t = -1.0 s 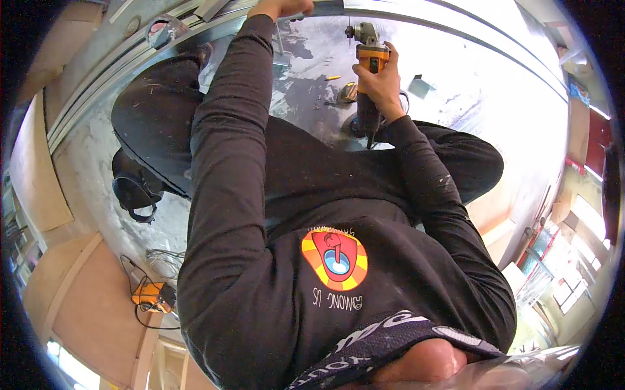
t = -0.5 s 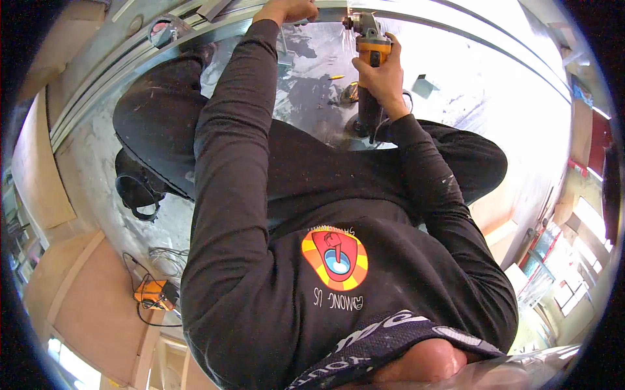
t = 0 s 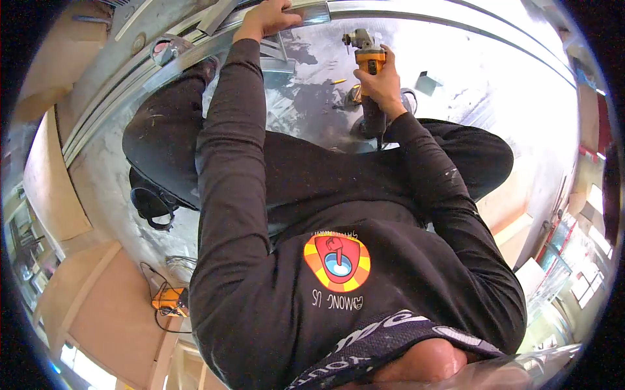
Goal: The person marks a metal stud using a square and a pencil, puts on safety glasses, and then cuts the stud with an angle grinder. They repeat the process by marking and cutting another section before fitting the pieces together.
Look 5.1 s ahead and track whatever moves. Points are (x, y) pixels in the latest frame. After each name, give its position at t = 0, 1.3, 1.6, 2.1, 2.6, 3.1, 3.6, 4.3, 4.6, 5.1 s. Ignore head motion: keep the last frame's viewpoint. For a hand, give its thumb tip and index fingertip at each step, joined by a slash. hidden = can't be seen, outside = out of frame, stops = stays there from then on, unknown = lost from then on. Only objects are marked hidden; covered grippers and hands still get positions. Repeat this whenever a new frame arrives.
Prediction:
orange and black angle grinder: (371, 81) (364, 79) (353, 79) (339, 78) (341, 80) (343, 83) (346, 82) (354, 85) (377, 75) (411, 54)
silver metal stud: (211, 46) (211, 48) (215, 49) (216, 51) (217, 50) (217, 50) (217, 51) (216, 48) (213, 50) (222, 57)
left hand: (299, 19)/(286, 10) (296, 20)/(285, 13) (303, 20)/(293, 13) (307, 25)/(299, 16) (308, 27)/(299, 18) (309, 26)/(299, 18) (311, 24)/(299, 15) (313, 21)/(295, 15) (309, 28)/(288, 23) (294, 63)/(287, 45)
right hand: (357, 71)/(383, 47) (358, 68)/(384, 46) (358, 68)/(381, 47) (350, 66)/(377, 42) (349, 69)/(376, 45) (349, 70)/(376, 46) (350, 71)/(377, 47) (352, 76)/(377, 51) (366, 60)/(377, 49) (407, 39)/(392, 36)

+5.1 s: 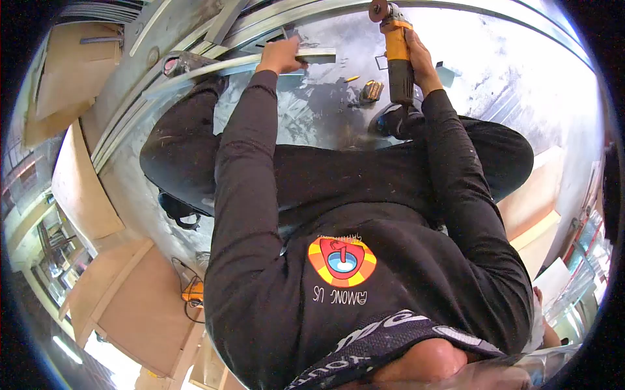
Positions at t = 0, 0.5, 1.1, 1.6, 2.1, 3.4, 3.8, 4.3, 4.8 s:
orange and black angle grinder: (396, 51) (447, 41) (416, 54) (416, 47) (409, 46) stops
silver metal stud: (232, 66) outside (210, 13) (227, 54) (205, 60) (168, 49) (176, 54) (244, 32) (272, 27)
metal triangle square: (277, 37) (277, 37) (277, 37) (277, 37) (277, 37) (265, 38) (263, 34) outside outside
left hand: (303, 64)/(295, 47) outside unknown
right hand: (410, 30)/(396, 28) (447, 29)/(434, 29) (413, 50)/(402, 52) (403, 50)/(406, 55) (397, 49)/(408, 57) (290, 49)/(303, 53) (282, 35)/(286, 40) (278, 19)/(296, 8) (280, 49)/(288, 38)

